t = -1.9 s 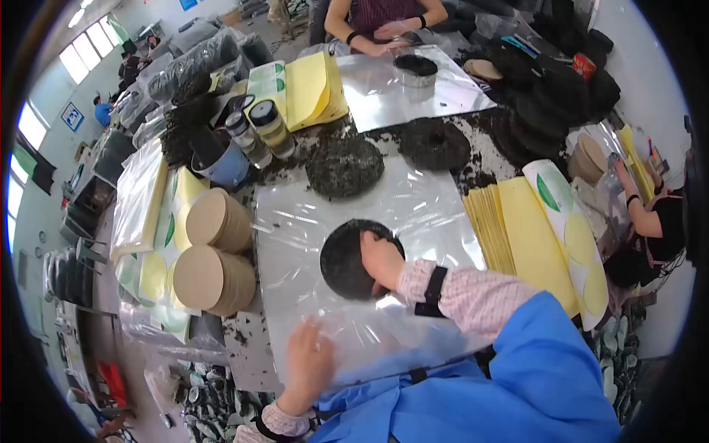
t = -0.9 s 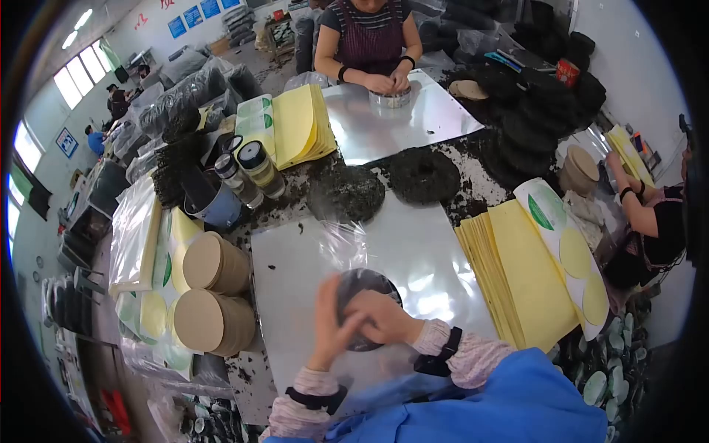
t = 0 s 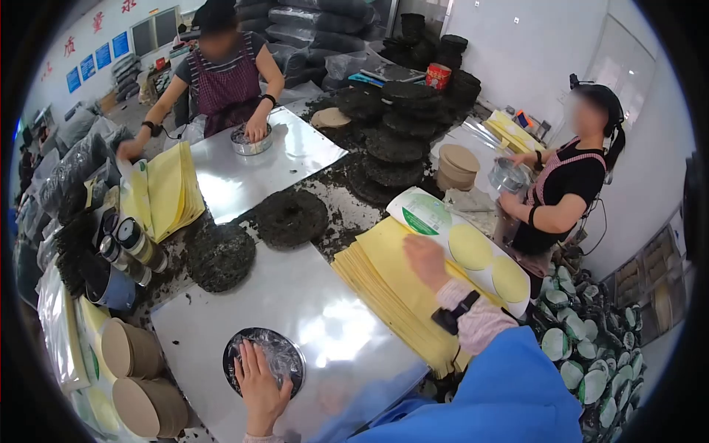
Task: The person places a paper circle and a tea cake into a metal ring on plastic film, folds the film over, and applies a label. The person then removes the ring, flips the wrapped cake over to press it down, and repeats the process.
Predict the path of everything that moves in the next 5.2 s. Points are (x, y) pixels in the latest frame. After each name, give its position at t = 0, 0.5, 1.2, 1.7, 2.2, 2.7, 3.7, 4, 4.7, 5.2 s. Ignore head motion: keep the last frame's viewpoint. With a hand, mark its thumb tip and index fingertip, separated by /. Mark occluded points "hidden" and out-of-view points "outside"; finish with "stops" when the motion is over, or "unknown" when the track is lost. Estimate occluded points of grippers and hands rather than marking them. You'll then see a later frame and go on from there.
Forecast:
metal ring mold: (264, 364) (264, 364) (264, 364) (266, 366) (299, 396) (304, 391) (256, 356) stops
dark round tea cake: (264, 363) (264, 363) (264, 363) (266, 366) (210, 377) hidden hidden hidden hidden hidden
dark round tea cake: (220, 257) (220, 257) (220, 257) (220, 257) (220, 257) (220, 257) (220, 257) (220, 257) (253, 354) (266, 351)
clear plastic film sheet: (266, 361) (266, 361) (264, 365) (263, 368) (209, 379) hidden hidden hidden hidden hidden
round green and white label: (424, 215) (415, 207) (253, 366) (261, 371) (209, 384) hidden hidden hidden hidden hidden
left hand: (286, 380)/(253, 347) (273, 373)/(256, 347) (281, 375)/(269, 354) (289, 372)/(257, 349) (196, 413)/(199, 413) outside (184, 435)/(175, 428) (156, 423)/(151, 416) (251, 379)/(221, 352) (256, 364)/(238, 338)
right hand: (407, 249)/(408, 248) (426, 217)/(426, 215) (251, 352)/(238, 324) (264, 341)/(256, 326) (310, 362)/(301, 353) (343, 416)/(343, 398) (338, 415)/(324, 403) (248, 316)/(228, 295) (281, 390)/(244, 344) (272, 350)/(259, 331)

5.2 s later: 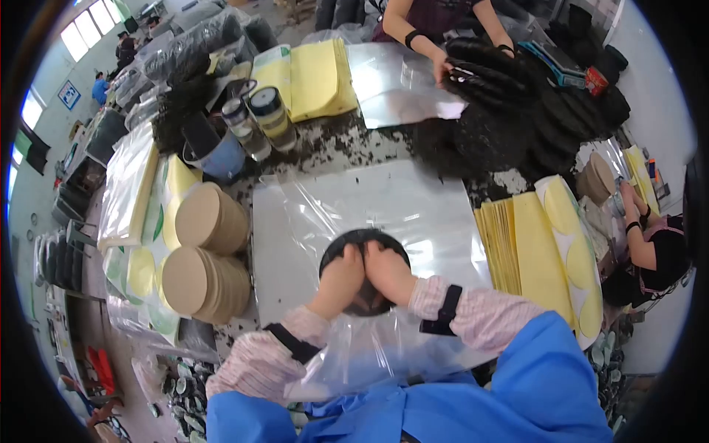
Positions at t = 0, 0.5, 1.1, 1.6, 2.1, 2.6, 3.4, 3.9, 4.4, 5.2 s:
dark round tea cake: (364, 269) (361, 267) (361, 264) (364, 271) (363, 278) (372, 282) stops
clear plastic film sheet: (366, 282) (366, 282) (366, 284) (359, 262) (346, 253) (364, 277) (373, 282) stops
round green and white label: hidden hidden hidden hidden hidden hidden hidden (596, 309) (638, 222) (370, 275)
label backing sheet: (573, 253) (573, 253) (573, 253) (573, 253) (573, 253) (573, 253) (563, 234) (576, 254) (575, 261) (575, 261)
left hand: (353, 279)/(349, 246) (313, 376)/(312, 371) (327, 367)/(324, 362) (392, 321)/(376, 303) (356, 293)/(310, 254) (369, 280)/(328, 254) (394, 307)/(371, 263) (393, 304)/(373, 261) (393, 300)/(378, 261) (352, 293)/(342, 265)
right hand: (377, 271)/(375, 248) (375, 298)/(365, 262) (373, 299)/(369, 263) (370, 377)/(373, 372) (369, 286)/(365, 277) (363, 295)/(359, 293) (590, 246)/(599, 257) (583, 323)/(586, 318) (619, 249)/(622, 238) (347, 305)/(334, 270)

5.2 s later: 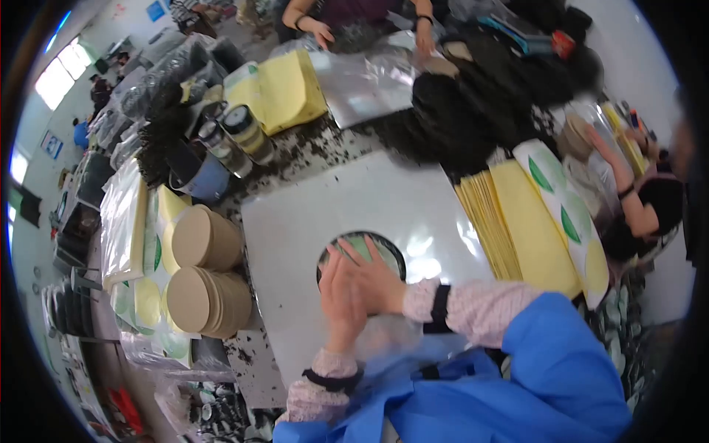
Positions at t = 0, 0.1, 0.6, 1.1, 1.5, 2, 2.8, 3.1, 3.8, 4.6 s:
metal ring mold: (361, 270) (361, 270) (373, 288) (398, 296) (388, 309) (326, 375) (354, 271) stops
dark round tea cake: hidden hidden hidden hidden hidden hidden (507, 75) (504, 80) (359, 262) (354, 266)
clear plastic film sheet: hidden hidden hidden hidden (366, 274) (367, 321) (362, 270) stops
round green and white label: (360, 266) (361, 268) (369, 281) hidden hidden hidden hidden hidden hidden hidden
brown paper circle: hidden hidden hidden hidden hidden (188, 309) (189, 298) (192, 288) hidden hidden
left hand: (344, 285)/(330, 260) (358, 277)/(345, 254) (325, 320)/(325, 316) (263, 398)/(252, 390) (313, 386)/(306, 381) (308, 390)/(308, 387) (209, 324)/(203, 314) (210, 319)/(207, 310) (357, 330)/(363, 318) (355, 293)/(342, 255)
right hand: (344, 299)/(325, 267) (345, 292)/(329, 265) (414, 262)/(407, 248) (434, 281)/(432, 267) (423, 346)/(434, 328) (374, 389)/(370, 374) (533, 109)/(540, 93) (539, 91)/(543, 80) (415, 290)/(396, 270) (360, 260)/(362, 250)

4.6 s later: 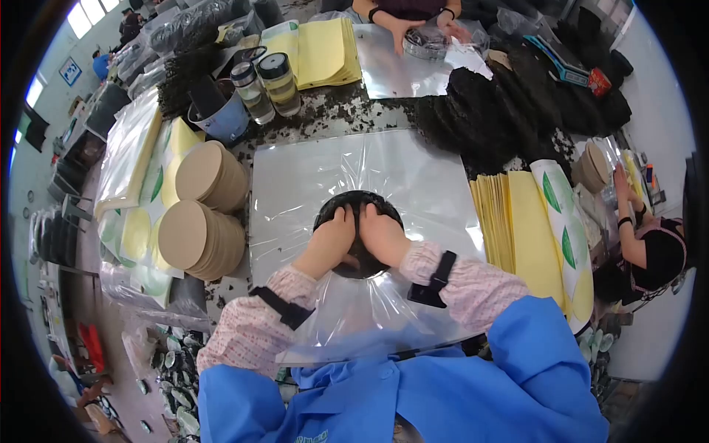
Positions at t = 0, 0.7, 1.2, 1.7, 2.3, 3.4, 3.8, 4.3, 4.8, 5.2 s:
metal ring mold: (359, 235) (359, 235) (356, 240) (359, 247) (355, 244) (355, 244) (355, 244) (355, 246) (377, 287) (388, 277)
dark round tea cake: (359, 231) (353, 238) (357, 238) (359, 247) (355, 243) (355, 243) (355, 243) (354, 246) (313, 242) hidden
clear plastic film sheet: (361, 246) (356, 245) (341, 222) (358, 231) (361, 243) hidden hidden (354, 246) (313, 242) hidden
round green and white label: (573, 244) (573, 244) (573, 244) (573, 244) (573, 244) (352, 246) (347, 233) (352, 247) (313, 246) hidden
left hand: (352, 260)/(348, 219) (352, 314)/(319, 292) (353, 266)/(332, 252) (365, 244)/(356, 228) (355, 261)/(350, 224) (372, 269)/(367, 238) (350, 246)/(347, 217) (364, 253)/(350, 221) (267, 268)/(266, 262) (282, 350)/(278, 344)
right hand: (365, 228)/(368, 219) (402, 313)/(407, 286) (346, 251)/(349, 219) (368, 197)/(364, 189) (467, 243)/(469, 234) (371, 294)/(370, 234) (344, 254)/(336, 211) (368, 220)/(365, 198) (415, 259)/(411, 244) (417, 308)/(420, 283)

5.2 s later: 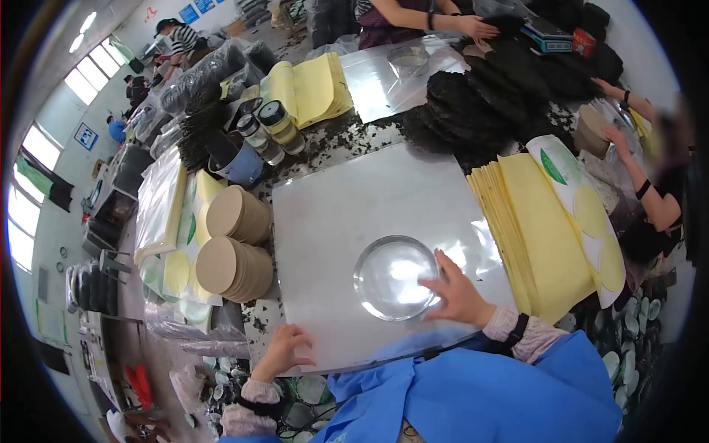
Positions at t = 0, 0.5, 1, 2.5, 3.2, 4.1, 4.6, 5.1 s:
metal ring mold: (397, 278) (338, 325) (368, 242) (368, 242) (368, 242) (372, 254) (379, 254) (378, 260)
dark round tea cake: hidden hidden hidden (372, 242) (353, 244) (370, 249) (377, 251) (377, 259)
clear plastic film sheet: (382, 260) (373, 297) (382, 254) (382, 254) (364, 255) (366, 236) (373, 252) (385, 260)
left hand: (311, 357)/(306, 352) (285, 324)/(288, 321) (234, 287)/(231, 276) (370, 273)/(356, 220) (326, 330)/(320, 319) (333, 260)/(311, 246) (375, 264)/(360, 245) (404, 280)/(389, 242)
right hand: (428, 303)/(427, 279) (373, 343)/(357, 316) (479, 315)/(469, 309) (381, 238)/(371, 213) (457, 301)/(460, 295) (365, 254)/(359, 240) (370, 262)/(357, 253) (451, 225)/(448, 219)

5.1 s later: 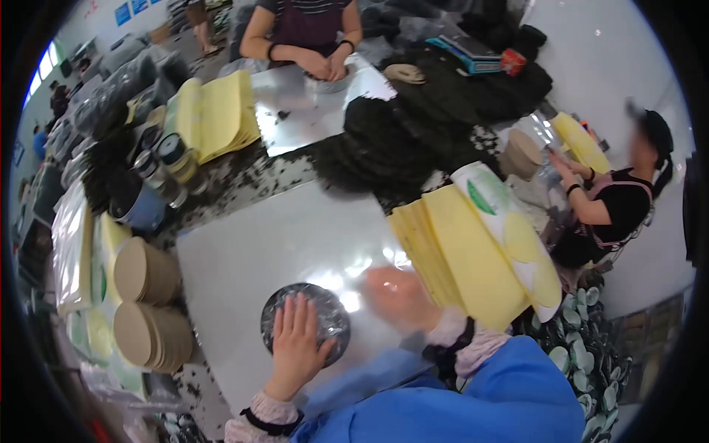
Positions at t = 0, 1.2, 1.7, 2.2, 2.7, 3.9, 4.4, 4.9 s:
metal ring mold: (306, 326) (306, 326) (306, 326) (302, 333) (322, 359) (287, 306) stops
dark round tea cake: (306, 324) (306, 324) (306, 324) (302, 331) (204, 329) hidden hidden hidden
dark round tea cake: hidden hidden hidden hidden hidden hidden (431, 105) (422, 123)
clear plastic film sheet: (309, 322) hidden hidden (302, 332) (204, 330) hidden hidden hidden
round green and white label: (486, 192) (314, 314) (293, 326) (302, 335) (202, 335) hidden hidden hidden
left hand: (332, 341)/(310, 304) (324, 332)/(308, 302) (292, 336)/(278, 304) (332, 341)/(306, 307) (191, 376)/(193, 368) (182, 374)/(177, 364) (156, 359)/(151, 348) (151, 359)/(146, 351)
right hand: (378, 284)/(374, 279) (348, 339)/(341, 302) (293, 338)/(278, 289) (307, 304)/(299, 291) (346, 321)/(336, 311) (355, 369)/(346, 349) (459, 131)/(465, 106) (447, 110)/(445, 101)

